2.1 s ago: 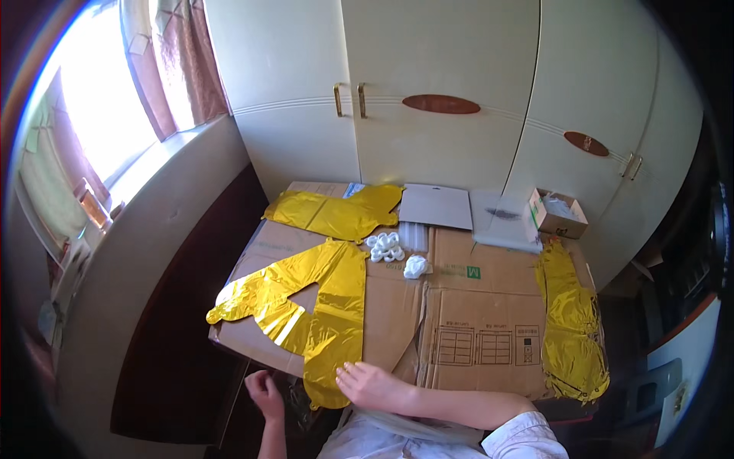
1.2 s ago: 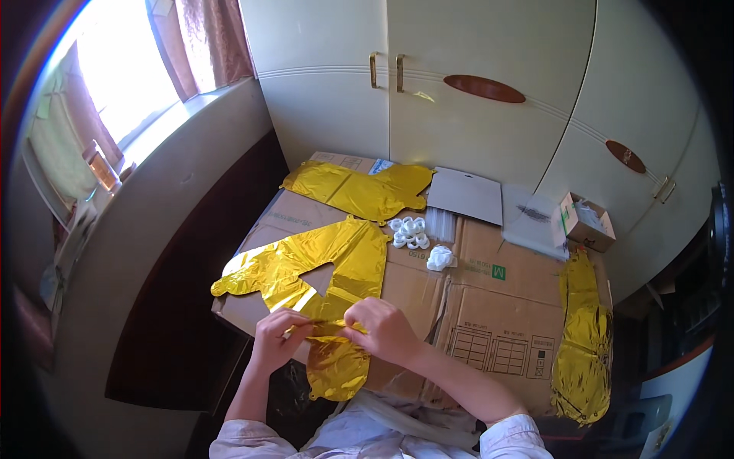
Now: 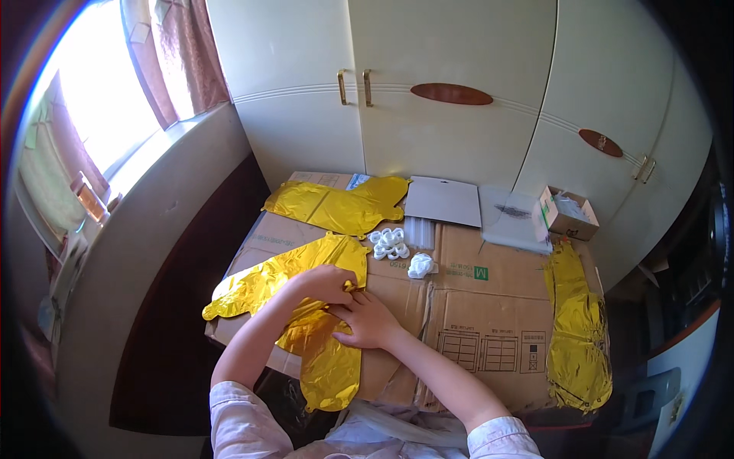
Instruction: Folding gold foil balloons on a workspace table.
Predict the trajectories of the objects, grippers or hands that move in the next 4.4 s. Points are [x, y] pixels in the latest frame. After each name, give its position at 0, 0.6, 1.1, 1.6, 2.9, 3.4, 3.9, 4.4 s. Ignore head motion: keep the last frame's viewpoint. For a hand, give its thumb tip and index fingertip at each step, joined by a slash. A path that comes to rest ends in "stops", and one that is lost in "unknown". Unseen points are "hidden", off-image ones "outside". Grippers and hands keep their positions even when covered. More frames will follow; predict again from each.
gold foil letter A balloon: [300, 270] [283, 264] [190, 287] [95, 273] [474, 361] [488, 338] [502, 320] [492, 342]
crumpled white tissue: [421, 266] [421, 266] [421, 266] [421, 266] [421, 266] [421, 266] [414, 265] [390, 271]
left hand: [350, 296]/[353, 282] [255, 259]/[248, 258] [142, 273]/[137, 276] [62, 232]/[57, 228] [417, 316]/[435, 296] [432, 353]/[447, 324] [440, 368]/[453, 335] [440, 373]/[447, 345]
right hand: [335, 335]/[334, 309] [332, 335]/[330, 303] [334, 335]/[331, 302] [329, 336]/[327, 302] [521, 361]/[518, 366] [505, 307]/[515, 289] [415, 269]/[412, 267] [391, 271]/[396, 270]

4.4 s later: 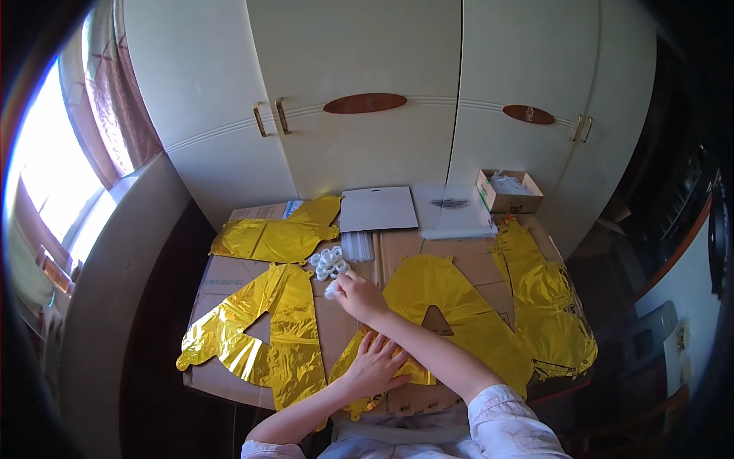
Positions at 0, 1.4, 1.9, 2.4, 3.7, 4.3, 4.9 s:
left hand: [408, 376]/[408, 348] [388, 399]/[389, 384] [400, 410]/[399, 396] [400, 408]/[399, 401] [409, 364]/[396, 376] [403, 377]/[390, 382] [405, 405]/[390, 397]
right hand: [336, 289]/[341, 288] [396, 426]/[378, 405] [406, 426]/[399, 424] [402, 436]/[399, 426] [396, 431]/[408, 409] [405, 441]/[410, 427] [445, 448]/[422, 452]

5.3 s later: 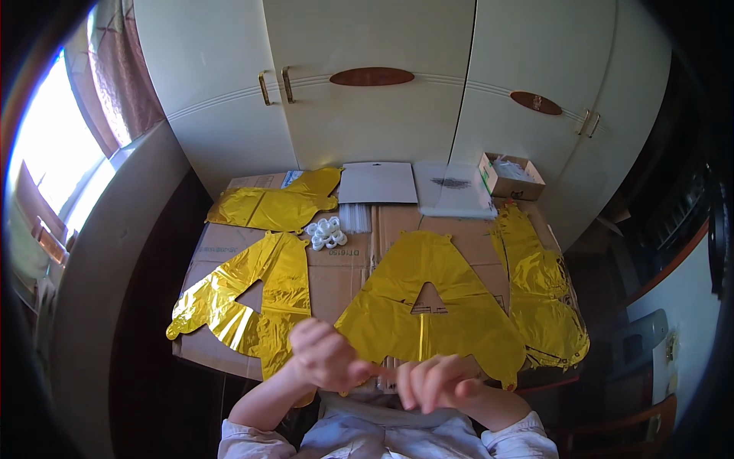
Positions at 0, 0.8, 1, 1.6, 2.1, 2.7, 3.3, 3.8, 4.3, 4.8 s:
crumpled white tissue: hidden [363, 296] [329, 258] [334, 259] [341, 262] [332, 259] stops
gold foil letter balloon: [539, 287] [539, 287] [539, 287] [539, 287] [539, 287] [539, 287] [540, 289] [541, 292] [567, 245] [625, 173]
left hand: [366, 358]/[348, 346] [360, 304]/[357, 287] [335, 268]/[329, 256] [330, 265]/[330, 258] [348, 267]/[351, 253] [390, 341]/[400, 308] [413, 338]/[430, 309] [515, 312]/[524, 297] [529, 302]/[533, 280] [535, 292]/[534, 270]
right hand: [462, 389]/[420, 407] [394, 332]/[398, 313] [567, 423]/[540, 390] unknown

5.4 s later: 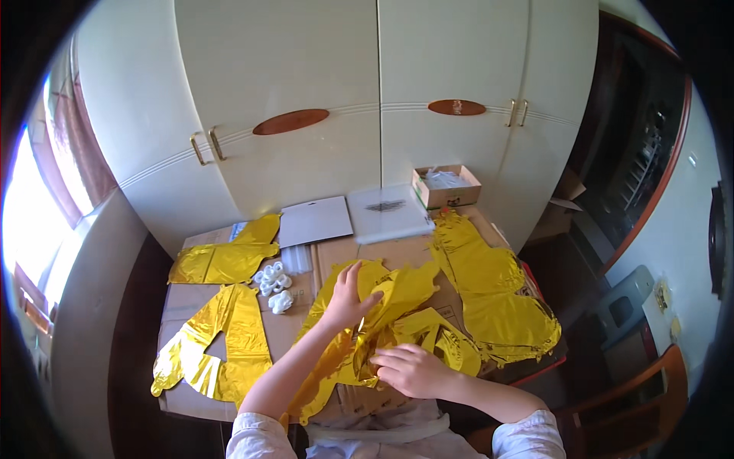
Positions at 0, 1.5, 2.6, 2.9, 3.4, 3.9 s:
gold foil letter balloon: [390, 310] [383, 342] [369, 337] stops
left hand: [382, 297]/[360, 261] [363, 339]/[360, 304] [339, 351]/[321, 314] [339, 354]/[323, 316] [276, 352]/[254, 324] [254, 373]/[242, 344]
right hand: [387, 376]/[384, 371] [419, 310]/[418, 285] [371, 310]/[365, 291] [379, 315]/[372, 294] [371, 316]/[364, 296] [272, 302]/[265, 287]

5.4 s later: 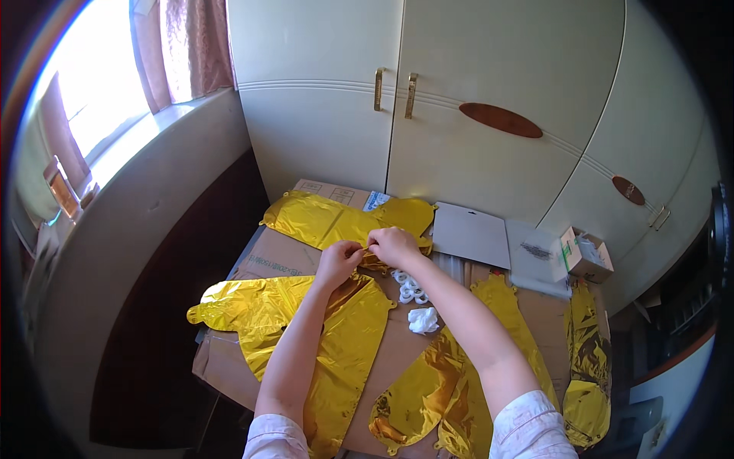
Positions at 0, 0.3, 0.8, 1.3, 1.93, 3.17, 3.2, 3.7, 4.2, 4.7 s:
gold foil letter balloon: [350, 225] [349, 224] [350, 222] [348, 222] [354, 221] [170, 236] [177, 237] [439, 395] [517, 445] [568, 363]
left hand: [360, 253]/[359, 248] [359, 249]/[357, 246] [346, 243]/[346, 242] [359, 248]/[358, 245] [352, 243]/[350, 241] [117, 174]/[112, 188] [126, 175]/[119, 190] [392, 403]/[369, 397] [476, 452]/[486, 437] [473, 341]/[468, 316]
right hand: [369, 248]/[371, 245] [369, 247]/[370, 235] [380, 252]/[379, 248] [375, 246]/[381, 239] [371, 268]/[379, 240] [372, 215]/[393, 181] [368, 223]/[385, 183] [479, 370]/[472, 300] [522, 427]/[518, 402] [642, 350]/[649, 326]

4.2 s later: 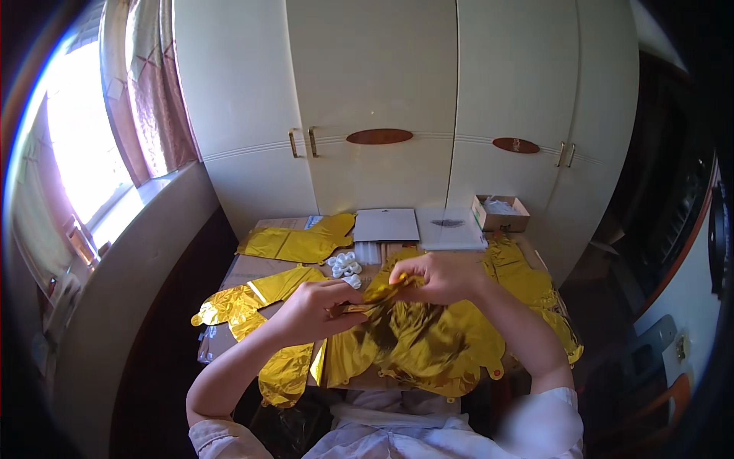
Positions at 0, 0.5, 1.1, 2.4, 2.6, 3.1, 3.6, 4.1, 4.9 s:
gold foil letter balloon: [390, 310] [420, 256] [446, 309] [425, 326] stops
left hand: [360, 318]/[358, 300] [362, 268]/[357, 255] [393, 272]/[396, 265] unknown
right hand: [394, 301]/[389, 287] [459, 218]/[447, 200] [430, 352]/[432, 347] [456, 323]/[456, 308] [458, 316]/[457, 304] [459, 316]/[458, 306] [458, 312]/[456, 301] [443, 294]/[439, 286] [433, 299]/[432, 287]

